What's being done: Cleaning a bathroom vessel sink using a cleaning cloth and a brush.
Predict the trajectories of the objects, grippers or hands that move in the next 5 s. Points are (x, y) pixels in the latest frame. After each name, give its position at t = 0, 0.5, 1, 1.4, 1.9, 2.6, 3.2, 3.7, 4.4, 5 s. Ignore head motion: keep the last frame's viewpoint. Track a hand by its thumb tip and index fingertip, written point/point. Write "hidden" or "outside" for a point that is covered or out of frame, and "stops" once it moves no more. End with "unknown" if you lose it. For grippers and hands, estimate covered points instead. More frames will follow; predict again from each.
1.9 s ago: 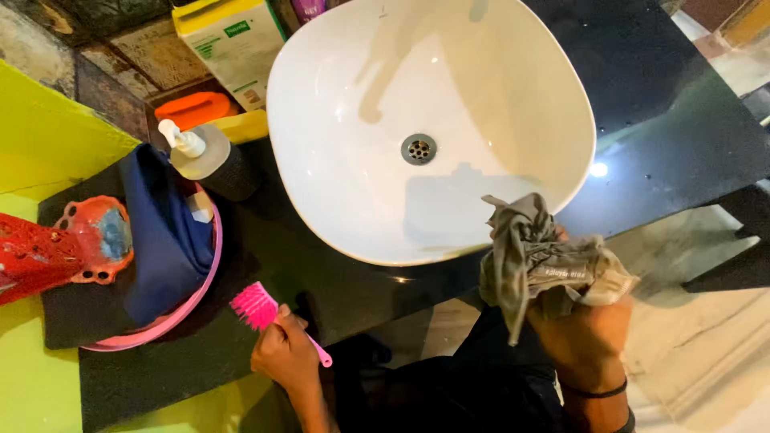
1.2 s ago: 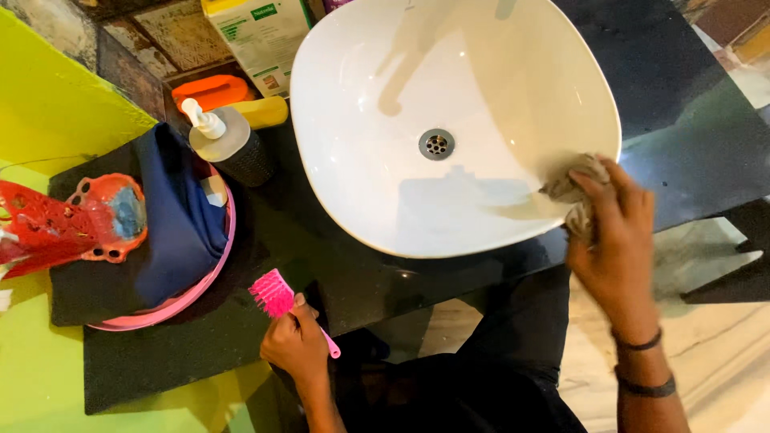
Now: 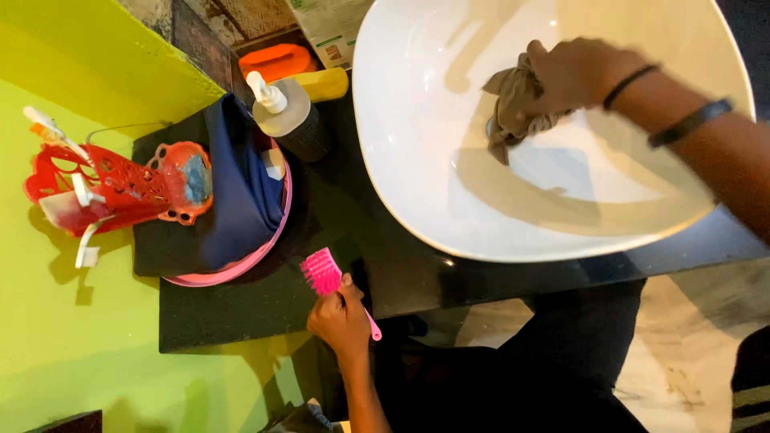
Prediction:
grey-brown cleaning cloth: (517, 106) (437, 188) (497, 80) (518, 157) (487, 144) (535, 244) (562, 23) (536, 55) (576, 156) (604, 100)
right hand: (529, 107)/(553, 68) (459, 195)/(433, 181) (544, 100)/(536, 78) (485, 147)/(468, 139) (510, 124)/(490, 113) (515, 243)/(512, 248) outside (567, 44)/(540, 14) (561, 161)/(547, 151) (573, 104)/(564, 78)

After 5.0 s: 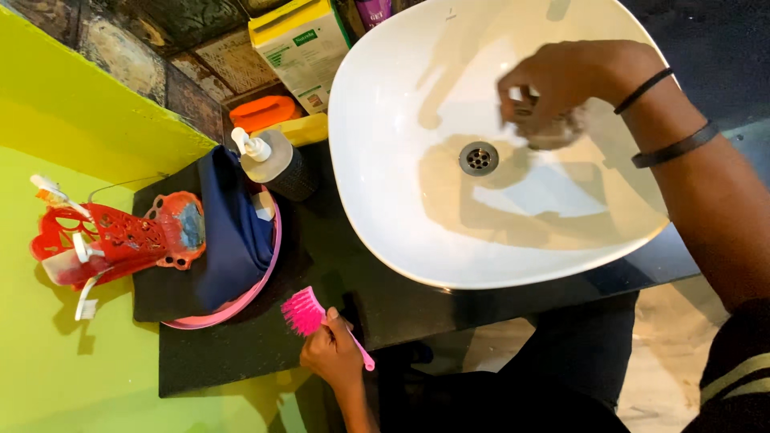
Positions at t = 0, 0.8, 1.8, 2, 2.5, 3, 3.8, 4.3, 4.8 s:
grey-brown cleaning cloth: (551, 125) (482, 206) (454, 82) (468, 117) (462, 99) (447, 187) (475, 79) (408, 190) (461, 119)
right hand: (524, 130)/(514, 108) (473, 209)/(446, 204) (456, 96)/(463, 89) (466, 121)/(471, 111) (478, 115)/(466, 94) (473, 171)/(427, 175) (486, 94)/(479, 51) (436, 201)/(398, 192) (477, 138)/(461, 110)

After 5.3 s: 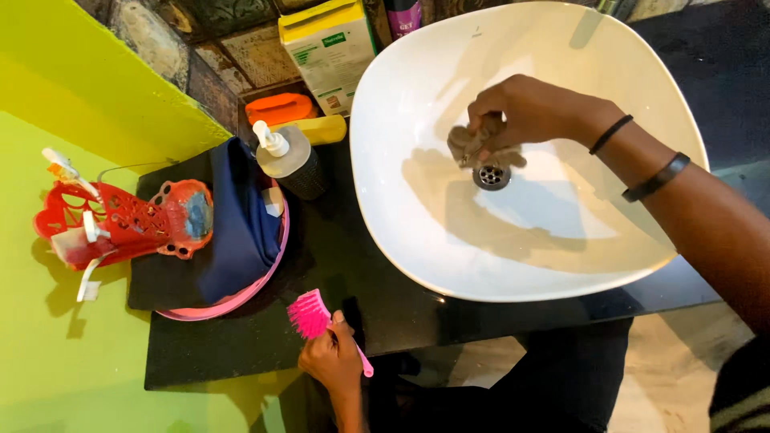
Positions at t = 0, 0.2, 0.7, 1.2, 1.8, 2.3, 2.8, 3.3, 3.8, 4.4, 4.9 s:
grey-brown cleaning cloth: (479, 146) (493, 176) (494, 177) (487, 148) (482, 136) (476, 149) (487, 185) (480, 132) (479, 158) (474, 189) (484, 142)
left hand: (337, 314)/(347, 331) (336, 313)/(347, 329) (337, 313)/(347, 329) (338, 313)/(347, 329) (334, 315)/(336, 342) (334, 313)/(340, 343) (335, 311)/(339, 339) (337, 312)/(336, 339) (336, 314)/(338, 342) (335, 314)/(342, 332) (336, 314)/(344, 330)
right hand: (488, 153)/(476, 136) (491, 169)/(485, 167) (492, 174)/(485, 158) (491, 150)/(477, 128) (487, 141)/(475, 124) (497, 146)/(472, 148) (485, 167)/(490, 163) (484, 147)/(497, 139) (486, 160)/(486, 157) (477, 180)/(466, 177) (490, 153)/(484, 123)

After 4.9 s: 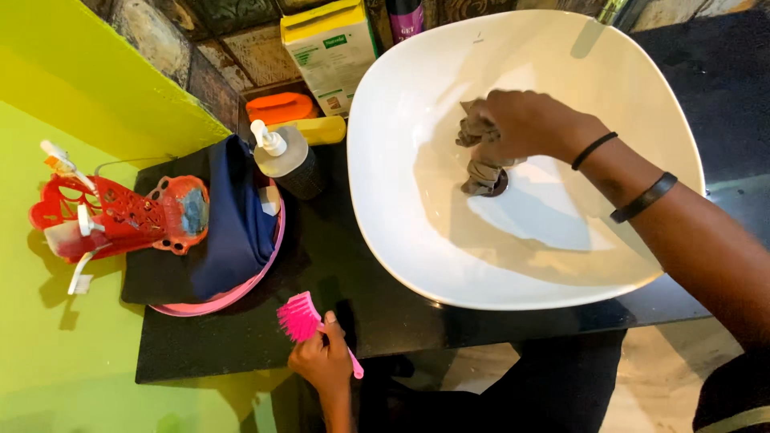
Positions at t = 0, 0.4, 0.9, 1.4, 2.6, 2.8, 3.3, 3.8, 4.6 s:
grey-brown cleaning cloth: (481, 144) (486, 178) (467, 173) (482, 178) (464, 135) (447, 158) (500, 152) (464, 143) (484, 125)
right hand: (486, 156)/(481, 125) (493, 180)/(508, 170) (476, 190)/(477, 176) (484, 172)/(498, 162) (480, 161)/(471, 123) (472, 181)/(455, 153) (505, 136)/(504, 133) (475, 164)/(470, 134) (486, 136)/(491, 126)

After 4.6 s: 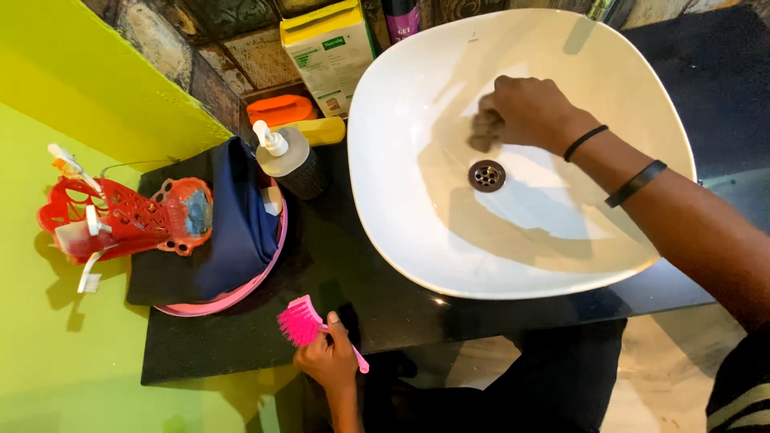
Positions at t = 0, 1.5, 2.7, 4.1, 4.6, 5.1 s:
grey-brown cleaning cloth: (486, 125) (467, 137) stops
right hand: (489, 137)/(493, 127) (491, 163)/(489, 164) (512, 194)/(471, 174) (510, 196)/(532, 202) (507, 166)/(501, 176) (504, 182)/(522, 187)

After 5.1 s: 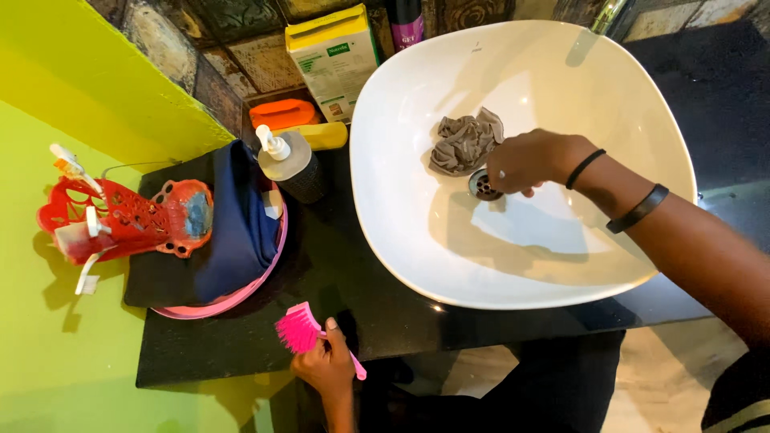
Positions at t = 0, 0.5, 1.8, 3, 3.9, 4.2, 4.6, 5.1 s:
right hand: (502, 186)/(519, 192) (499, 177)/(518, 182) (490, 180)/(532, 171) (476, 188)/(510, 171) (482, 195)/(507, 172) (478, 192)/(511, 173) (485, 190)/(511, 176) (488, 180)/(503, 169)

